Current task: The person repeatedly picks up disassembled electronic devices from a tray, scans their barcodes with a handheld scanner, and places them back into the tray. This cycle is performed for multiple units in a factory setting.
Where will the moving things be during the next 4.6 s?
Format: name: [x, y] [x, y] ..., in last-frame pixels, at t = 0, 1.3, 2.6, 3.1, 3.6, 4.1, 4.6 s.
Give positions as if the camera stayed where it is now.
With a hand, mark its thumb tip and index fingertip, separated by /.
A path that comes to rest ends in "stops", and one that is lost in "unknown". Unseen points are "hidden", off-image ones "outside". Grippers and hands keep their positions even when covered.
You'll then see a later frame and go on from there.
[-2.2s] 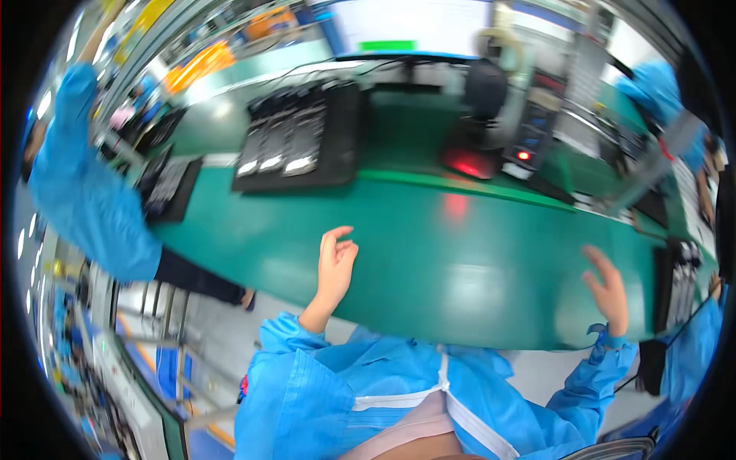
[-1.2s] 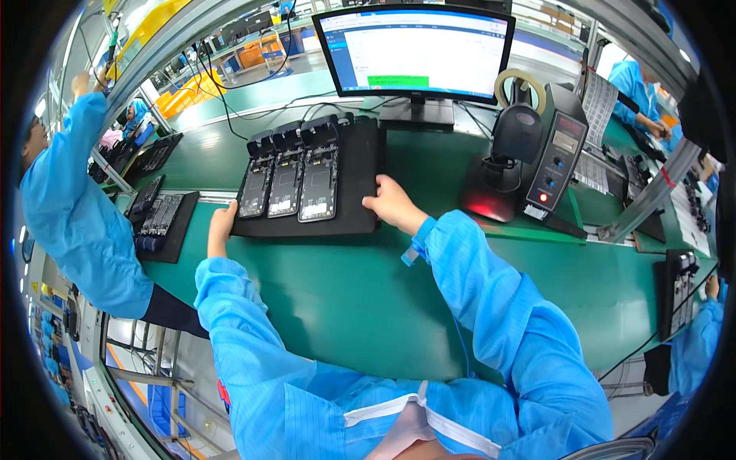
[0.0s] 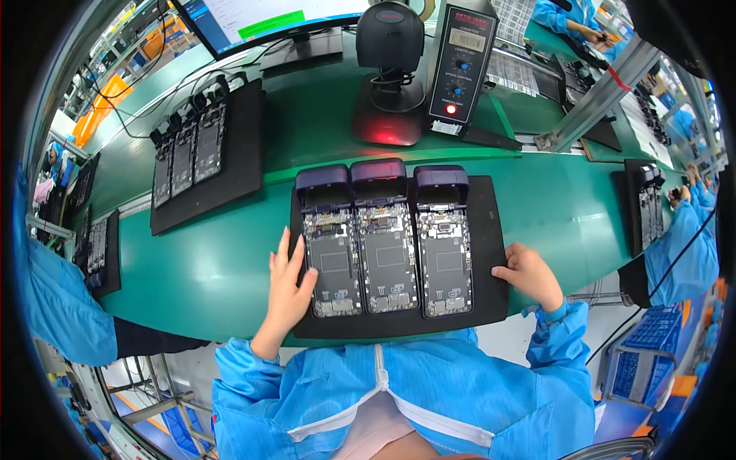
black foam tray: [399, 259] [396, 244] stops
opened purple handheld device: [330, 244] [299, 257] [344, 202] [344, 209] [328, 240] stops
opened purple handheld device: [385, 239] [393, 257] [393, 257] [393, 257] [393, 257] [393, 257] [306, 120]
opened purple handheld device: [444, 243] [468, 212] stops
white barcode label: hidden hidden [386, 207] [369, 212] [313, 167] stops
left hand: [312, 272]/[303, 239] [314, 284]/[318, 248] [356, 221]/[348, 188] [358, 230]/[336, 194] [322, 253]/[282, 211] [391, 229]/[367, 202] [329, 129]/[337, 118]
right hand: [498, 272]/[510, 261] [528, 97]/[519, 105] [349, 232]/[360, 191] [355, 199]/[367, 131] [531, 94]/[520, 98] [485, 86]/[476, 99] [481, 74]/[477, 95]

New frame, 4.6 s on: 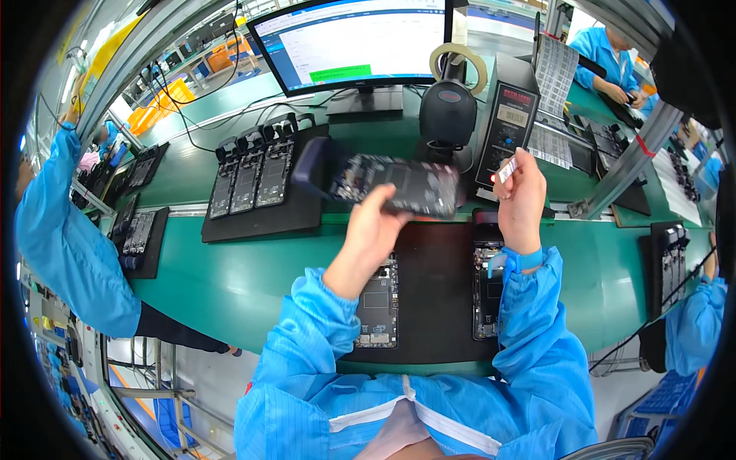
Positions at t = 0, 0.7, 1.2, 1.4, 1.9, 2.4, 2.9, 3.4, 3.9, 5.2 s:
opened purple handheld device: [377, 182] [405, 250] [426, 273] [432, 281] [426, 285] stops
opened purple handheld device: [486, 279] [486, 279] [486, 279] [494, 277] [466, 296] [389, 288] [374, 179] [362, 195] [427, 238] [513, 282]
white barcode label: [507, 169] [431, 256] [415, 195] [435, 210] [426, 214] stops
white barcode label: hidden hidden hidden hidden hidden hidden [485, 173] [473, 237] [481, 270] [520, 213]
left hand: [389, 186]/[397, 177] [430, 274]/[427, 240] [430, 290]/[426, 261] [426, 296]/[418, 264] [471, 326]/[476, 297] [396, 317]/[403, 288] [385, 183]/[391, 177] [392, 220]/[385, 196] [428, 250]/[427, 203] [358, 288]/[337, 256]
right hand: [520, 150]/[514, 170] [422, 270]/[432, 239] [506, 203]/[506, 199] [500, 231]/[505, 216] [469, 276]/[469, 236] [571, 165]/[563, 168] [498, 156]/[491, 179] [463, 249]/[471, 225] [457, 298]/[476, 254] [530, 297]/[530, 278]

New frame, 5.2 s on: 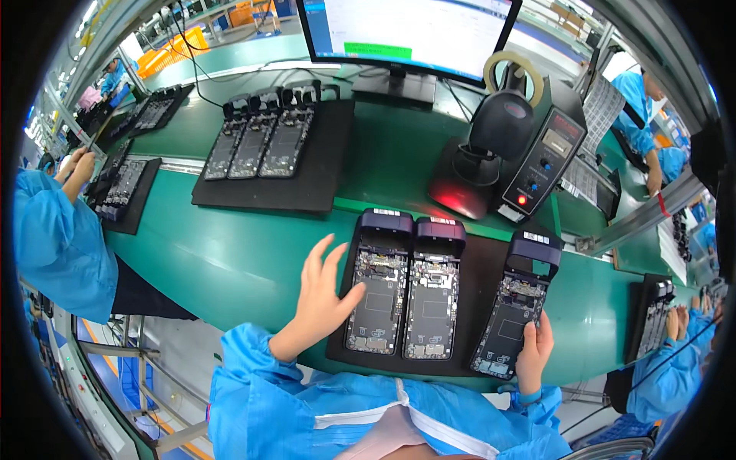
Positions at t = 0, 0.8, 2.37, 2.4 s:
opened purple handheld device: [517, 306] [491, 307] [484, 305] [484, 305]
white barcode label: [536, 238] [505, 242] [497, 245] [497, 245]
left hand: [361, 287]/[343, 248] [361, 317]/[358, 280] [355, 318]/[351, 283] [355, 319]/[351, 285]
right hand: [531, 323]/[532, 304] [507, 321]/[519, 302] stops

